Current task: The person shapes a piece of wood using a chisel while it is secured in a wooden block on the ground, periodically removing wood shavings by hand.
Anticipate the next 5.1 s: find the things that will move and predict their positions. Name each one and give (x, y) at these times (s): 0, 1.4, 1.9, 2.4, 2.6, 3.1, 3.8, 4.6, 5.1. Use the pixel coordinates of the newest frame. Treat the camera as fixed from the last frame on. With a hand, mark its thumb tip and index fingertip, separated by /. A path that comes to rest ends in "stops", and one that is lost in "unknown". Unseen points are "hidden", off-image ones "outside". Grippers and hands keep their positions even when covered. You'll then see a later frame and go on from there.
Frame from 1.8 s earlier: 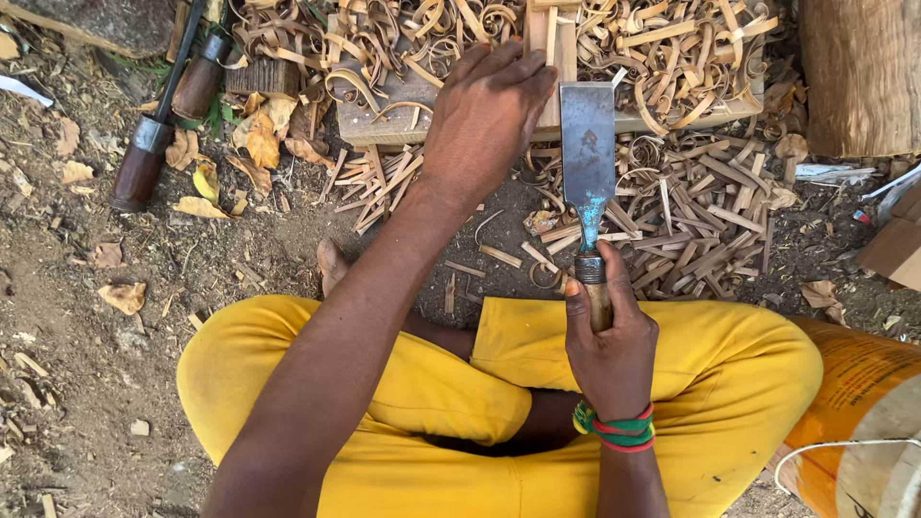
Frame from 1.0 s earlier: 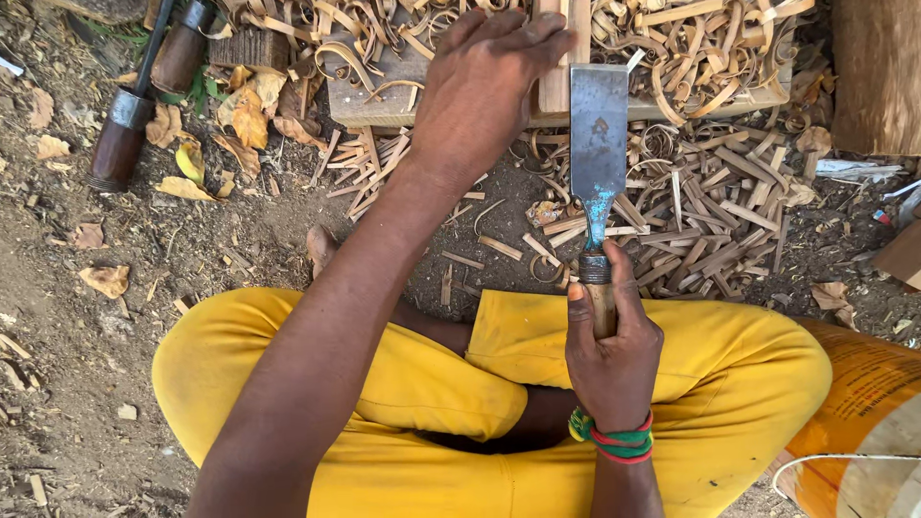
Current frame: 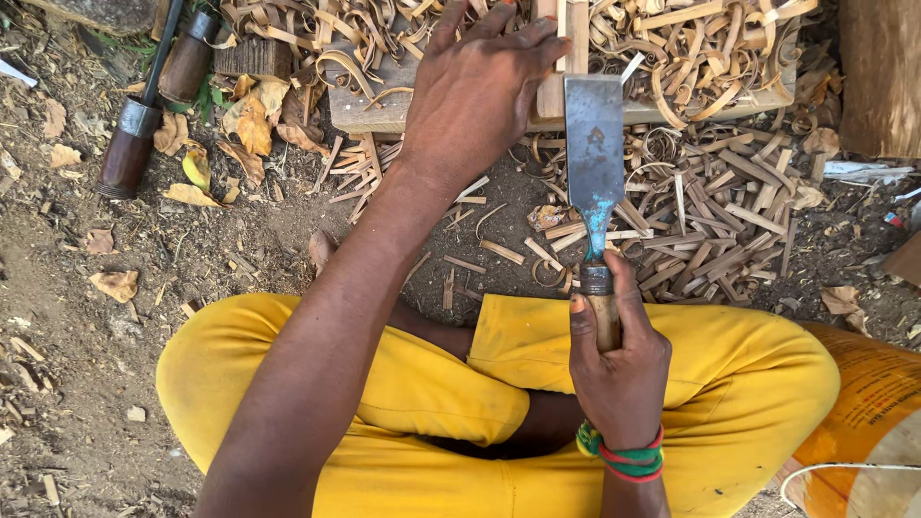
wide flat chisel with wooden handle: (596, 213) (579, 135) (618, 215) (602, 210) (601, 211) (587, 210) stops
thin pale wood strip: (561, 32) hidden (572, 13) (568, 14) (568, 17) (567, 17) (569, 16) hidden hidden
left hand: (527, 84)/(562, 52) (555, 107)/(577, 57) (548, 99)/(587, 47) (532, 92)/(587, 51) (538, 87)/(593, 8) (565, 114)/(582, 7) (533, 107)/(581, 8) (531, 104)/(587, 2) (530, 113)/(589, 3)
right hand: (577, 299)/(610, 252) (551, 224)/(570, 171) (589, 296)/(618, 251) (577, 293)/(607, 251) (581, 295)/(609, 255) (570, 299)/(598, 256) stops

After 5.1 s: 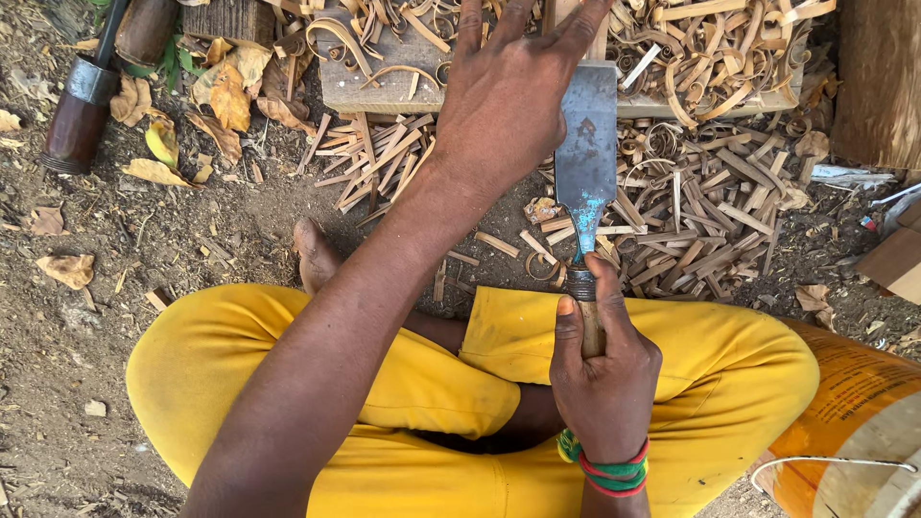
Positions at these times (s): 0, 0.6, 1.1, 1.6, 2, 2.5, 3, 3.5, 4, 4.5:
wide flat chisel with wooden handle: (586, 207) (588, 206) (582, 139) (628, 213) (595, 212) (591, 210) (591, 129) (655, 191) (592, 208) (589, 203)
left hand: (530, 99)/outside (543, 104)/(611, 0) (583, 116)/(609, 51) (542, 59)/(598, 1) (562, 88)/(588, 44) (564, 121)/(606, 81) (576, 99)/(591, 51) (509, 43)/outside (556, 78)/(577, 43) (532, 84)/(577, 40)
right hand: (566, 298)/(594, 253) (568, 301)/(591, 253) (555, 236)/(595, 183) (606, 301)/(635, 256) (578, 303)/(606, 258) (574, 301)/(597, 253) (564, 236)/(581, 182) (613, 274)/(637, 227) (578, 296)/(603, 254) (575, 289)/(600, 246)

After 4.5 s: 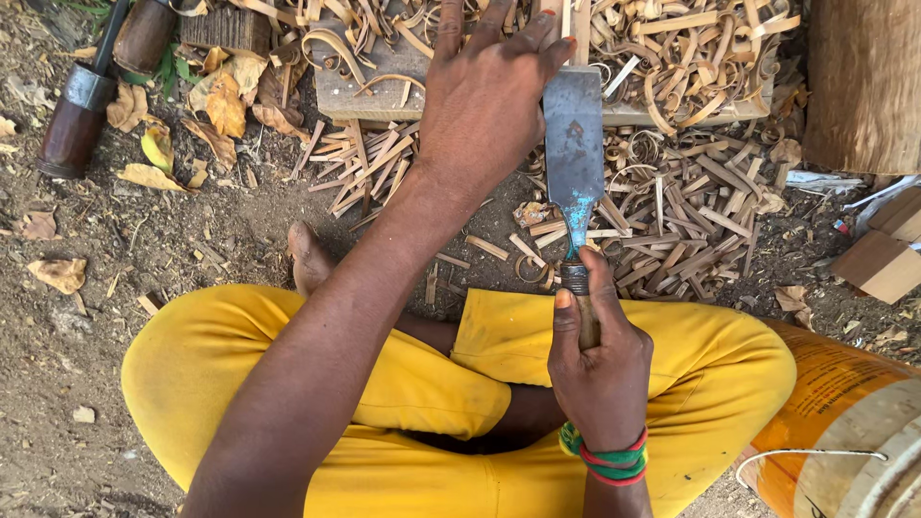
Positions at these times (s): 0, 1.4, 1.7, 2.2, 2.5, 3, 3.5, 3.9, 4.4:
wide flat chisel with wooden handle: (576, 207) (650, 221) (626, 213) (588, 211) (581, 197) (567, 128) (625, 247) (601, 240) (578, 235)
thin pale wood strip: (567, 23) hidden hidden hidden hidden hidden (567, 12) outside hidden
left hand: (519, 94)/(562, 52) (553, 95)/(585, 47) (536, 89)/(573, 47) (533, 105)/outside (531, 96)/outside (558, 109)/(575, 37) (519, 66)/(567, 39) (508, 9)/outside (390, 155)/(413, 114)
right hand: (562, 290)/(586, 248) (623, 298)/(644, 260) (605, 300)/(629, 258) (576, 301)/(601, 258) (570, 280)/(588, 239) (549, 223)/(564, 173) (604, 321)/(621, 284) (582, 309)/(600, 273) (564, 303)/(585, 269)

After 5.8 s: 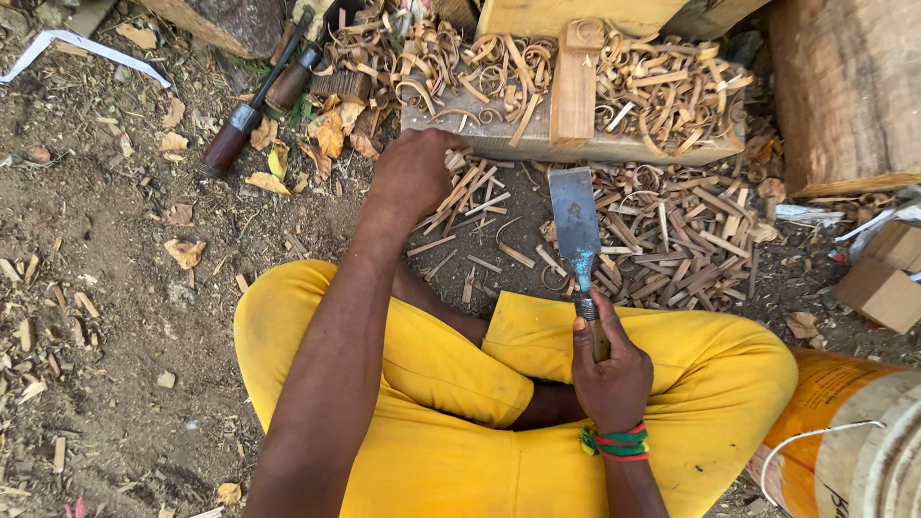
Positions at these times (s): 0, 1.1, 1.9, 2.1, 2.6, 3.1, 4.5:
wide flat chisel with wooden handle: (581, 260) (562, 259) (508, 263) (502, 265) (500, 267) (501, 264) (521, 266)
thin brown wood strip: hidden hidden hidden hidden hidden (637, 278) (584, 161)
left hand: (430, 173)/(463, 146) (489, 179)/(502, 161) (613, 252)/(633, 252) (644, 262)/(676, 254) (647, 282)/(654, 275) (624, 288)/(639, 268) (576, 147)/(592, 117)
right hand: (579, 320)/(595, 292) (560, 322)/(576, 290) (515, 333)/(542, 307) (505, 347)/(529, 341) (506, 349)/(525, 350) (509, 343)/(535, 316) (525, 325)/(559, 289)

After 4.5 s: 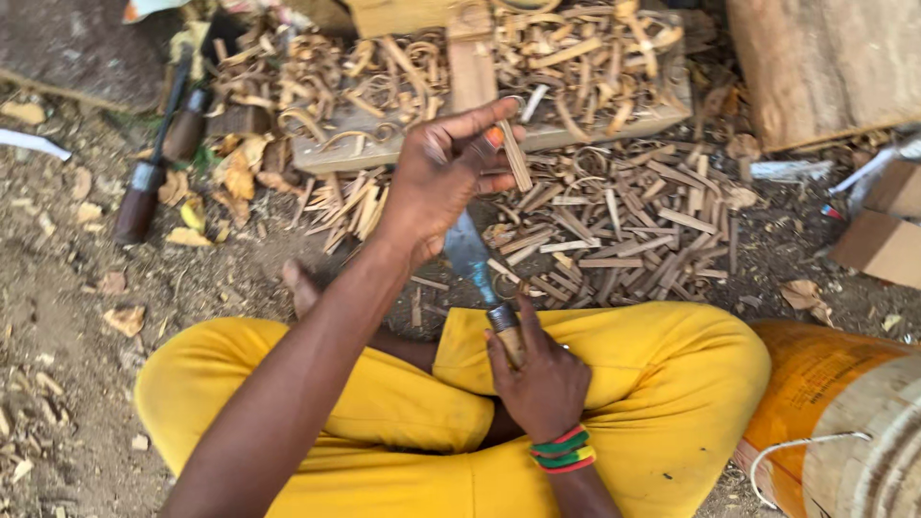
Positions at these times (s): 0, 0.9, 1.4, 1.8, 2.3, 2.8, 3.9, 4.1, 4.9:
wide flat chisel with wooden handle: (478, 273) (504, 273) (562, 267) (567, 254) (533, 219) (527, 217) (526, 217) (537, 217) (525, 226)
thin brown wood strip: (514, 155) (489, 64) (489, 64) (488, 64) (493, 65) (494, 67) (494, 71) (495, 71) (491, 77)
left hand: (500, 143)/(515, 105) (493, 102)/(492, 76) (487, 107)/(488, 95) (468, 115)/(490, 85) (467, 116)/(495, 81) (481, 119)/(494, 80) (465, 128)/(494, 78) (465, 129)/(494, 79) (522, 208)/(520, 163)
right hand: (490, 336)/(522, 292) (514, 338)/(548, 299) (552, 343)/(581, 305) (550, 336)/(590, 291) (527, 297)/(549, 250) (522, 299)/(544, 253) (525, 287)/(542, 250) (540, 286)/(559, 252) (528, 299)/(551, 258)

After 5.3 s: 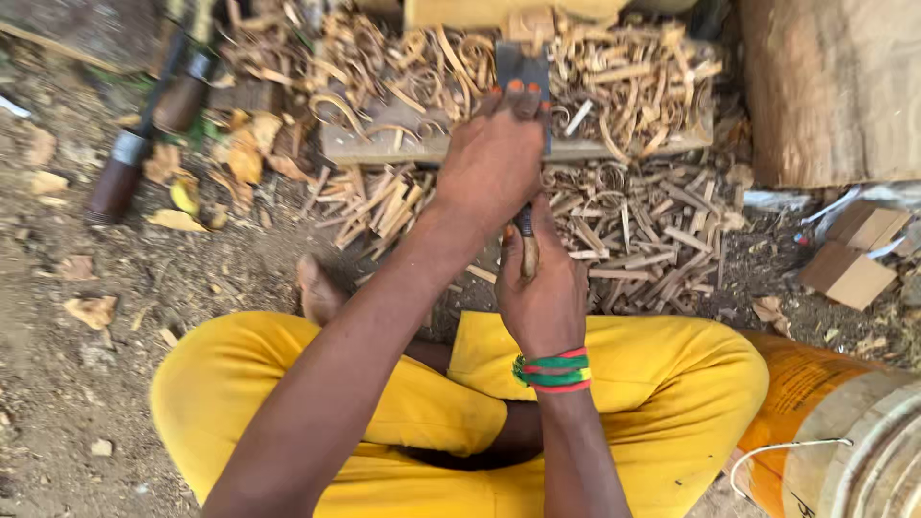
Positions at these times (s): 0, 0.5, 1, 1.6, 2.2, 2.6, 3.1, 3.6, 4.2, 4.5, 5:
wide flat chisel with wooden handle: (524, 161) (608, 221) (560, 232) (549, 195) (603, 212) (565, 236) (552, 230) (550, 226) (554, 237) stops
thin brown wood strip: (529, 77) (532, 69) (530, 67) (532, 61) (528, 67) (526, 71) (526, 69) (528, 70) (528, 70) (524, 58) (505, 58)
left hand: (525, 159)/(534, 114) (505, 115)/(528, 86) (513, 131)/(530, 93) (529, 152)/(526, 139) (505, 114)/(543, 88) (519, 112)/(524, 102) (492, 110)/(526, 86) (509, 122)/(527, 87) (488, 110)/(533, 84) (509, 71)/(531, 45) (507, 75)/(508, 50)
right hand: (512, 230)/(532, 185) (580, 298)/(604, 254) (551, 306)/(575, 269) (535, 270)/(550, 227) (577, 279)/(588, 246) (551, 310)/(573, 272) (539, 306)/(562, 268) (537, 306)/(563, 267) (541, 311)/(566, 275) (536, 308)/(561, 274) (535, 310)/(554, 279)

